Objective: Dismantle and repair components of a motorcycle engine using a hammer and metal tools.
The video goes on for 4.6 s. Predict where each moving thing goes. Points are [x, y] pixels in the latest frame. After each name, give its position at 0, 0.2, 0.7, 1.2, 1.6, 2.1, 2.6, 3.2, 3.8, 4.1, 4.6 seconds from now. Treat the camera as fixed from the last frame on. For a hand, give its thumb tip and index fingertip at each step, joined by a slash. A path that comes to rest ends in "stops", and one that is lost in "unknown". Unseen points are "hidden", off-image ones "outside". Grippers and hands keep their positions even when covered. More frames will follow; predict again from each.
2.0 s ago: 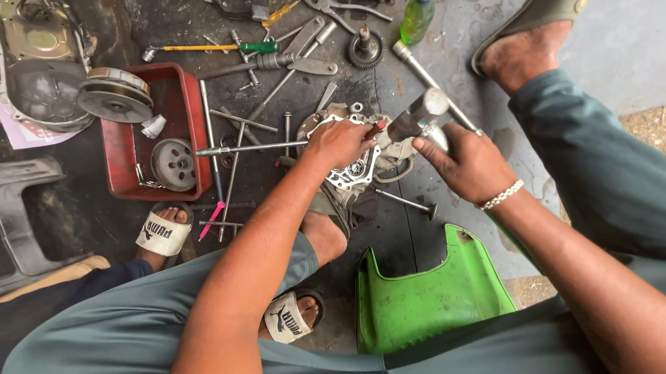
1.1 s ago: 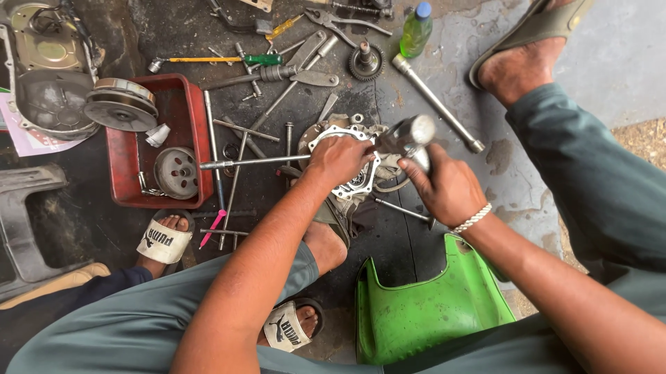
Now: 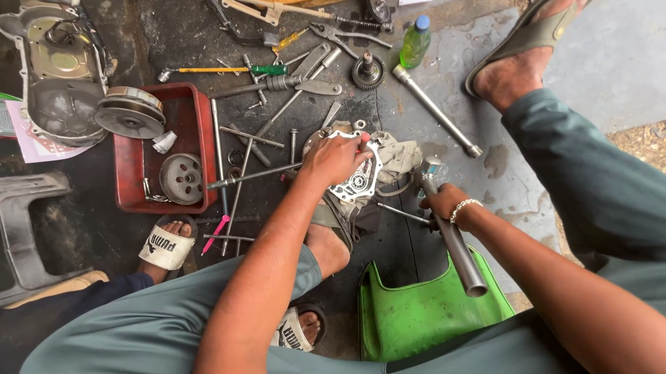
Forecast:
steel hammer: [442, 213] [441, 213] [437, 202] [420, 172] [417, 174] [412, 174] [541, 144] [441, 157] [425, 160] [423, 164] [441, 148]
right hand: [422, 201]/[430, 202] [422, 203]/[432, 201] [426, 209]/[436, 198] [399, 181]/[424, 169] [395, 180]/[422, 175] [397, 181]/[423, 174] [476, 146]/[479, 145] [414, 163]/[439, 149] [406, 172]/[433, 162] [406, 176]/[432, 166] [420, 163]/[439, 138]

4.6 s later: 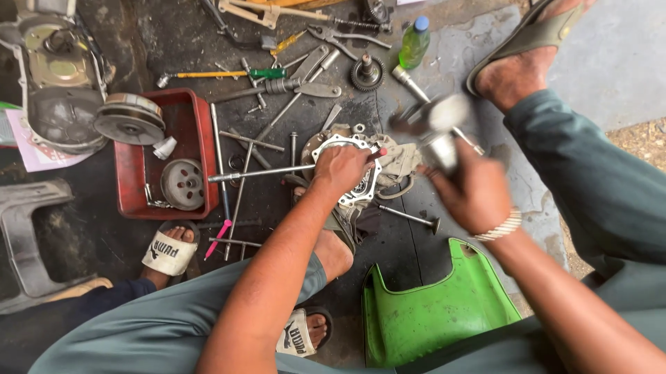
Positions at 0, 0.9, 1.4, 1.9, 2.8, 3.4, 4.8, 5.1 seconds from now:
steel hammer: [445, 154] [439, 156] [439, 153] [428, 165] [432, 172] [453, 157] [423, 174] [569, 127]
red-handled T socket wrench: [293, 168] [296, 187] [298, 179] [296, 164] [292, 166] [287, 170] [290, 165] [289, 164]
right hand: [424, 169]/[442, 144] [418, 168]/[448, 159] [420, 169]/[448, 160] [414, 180]/[438, 166] [436, 194]/[443, 191] [428, 168]/[455, 158] [410, 188]/[432, 174] [490, 121]/[509, 121]

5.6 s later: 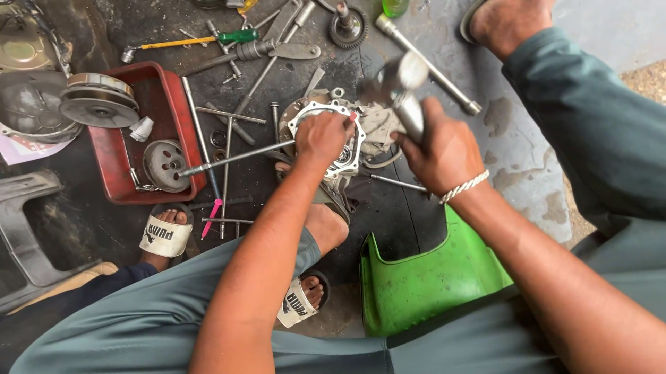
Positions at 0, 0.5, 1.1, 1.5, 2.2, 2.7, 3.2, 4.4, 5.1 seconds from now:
steel hammer: [410, 116] [397, 133] [404, 141] [435, 131] [440, 182] [440, 179] [445, 173] [436, 150] [433, 145]
red-handled T socket wrench: [265, 150] [258, 142] [265, 154] [247, 167] [246, 192] [250, 188] stops
left hand: [357, 127]/[345, 130] [355, 132]/[338, 131] [349, 133]/[344, 136] [337, 113]/[329, 119] [255, 146]/[242, 132] [251, 142]/[238, 129] [311, 123]/[290, 112] [133, 174]/[119, 125] [54, 163]/[44, 106]
right hand: [394, 136]/[421, 118] [390, 154]/[411, 134] [399, 155]/[421, 141] [406, 130]/[434, 121] [414, 174]/[431, 168] [415, 172]/[434, 166] [418, 169]/[436, 165] [413, 149]/[410, 127] [422, 150]/[400, 116]

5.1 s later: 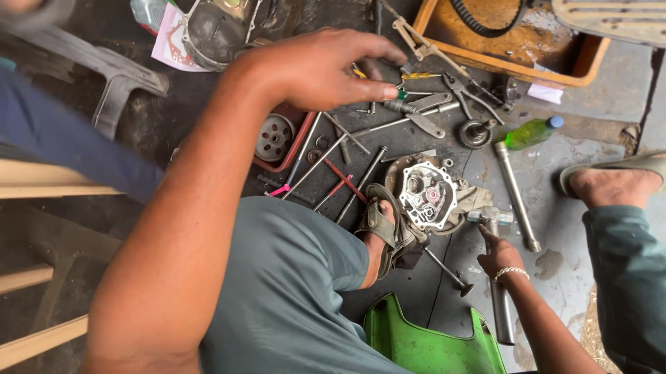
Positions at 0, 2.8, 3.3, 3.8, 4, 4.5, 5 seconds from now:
steel hammer: [496, 260] hidden hidden hidden [517, 277] [512, 254] [510, 252]
long steel rod with bolt head: [361, 185] [318, 129] [307, 104] [285, 52] [343, 54] [338, 84] [340, 66]
left hand: [390, 93]/[399, 55] [319, 122]/[321, 118] [151, 46]/[148, 27] outside [325, 0]/outside [316, 16]/[325, 8] [324, 2]/outside

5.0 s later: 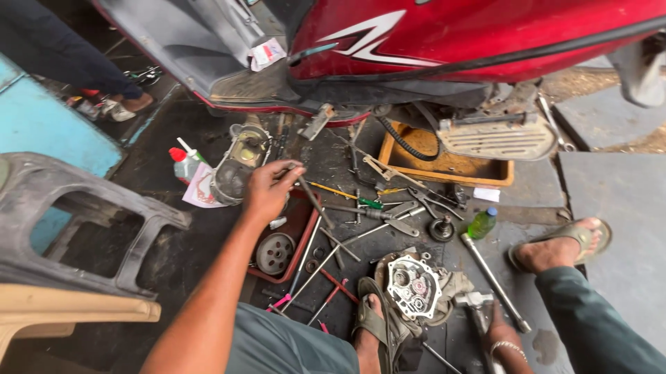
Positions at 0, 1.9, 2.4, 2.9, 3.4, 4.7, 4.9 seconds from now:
steel hammer: [483, 327] [480, 313] stops
long steel rod with bolt head: [314, 201] hidden hidden [438, 284] [443, 305] [442, 296] [452, 296]
left hand: [300, 170]/[301, 166] [308, 145]/[298, 130] [402, 272]/[413, 232] [415, 285]/[408, 263] [406, 297]/[406, 279] [402, 254]/[402, 248] [410, 254]/[410, 252]

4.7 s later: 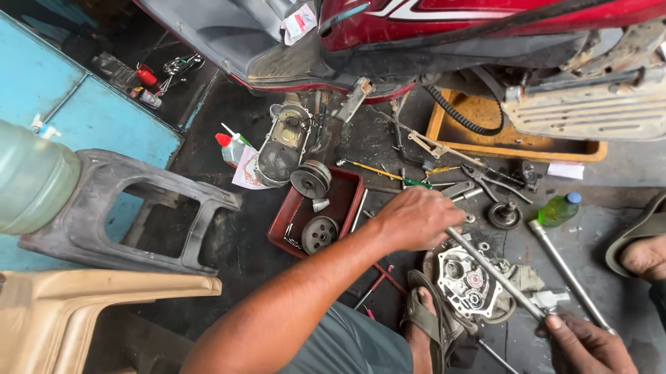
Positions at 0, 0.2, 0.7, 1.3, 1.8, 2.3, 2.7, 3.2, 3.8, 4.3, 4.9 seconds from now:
long steel rod with bolt head: [496, 274] [508, 276] [496, 285] [521, 340] [534, 340] [528, 346] [522, 344] [519, 335] [522, 327] [521, 323] [529, 325]
left hand: [452, 229]/[452, 222] [461, 229]/[461, 227] [457, 234]/[491, 216] [418, 197]/[414, 173] [390, 215]/[391, 192] [370, 231]/[373, 213] [371, 236]/[375, 219] [374, 243]/[378, 224] [378, 241]/[383, 222] [381, 244]/[384, 223] [471, 225]/[463, 209]
right hand: [556, 325]/[550, 334] [551, 323]/[550, 323] [527, 340]/[526, 339] [539, 368]/[549, 364] [547, 360]/[558, 358] [519, 352]/[530, 344] [511, 349]/[528, 345] [512, 333]/[529, 341] [521, 318]/[537, 328] [518, 316]/[533, 326] [523, 333]/[534, 329]

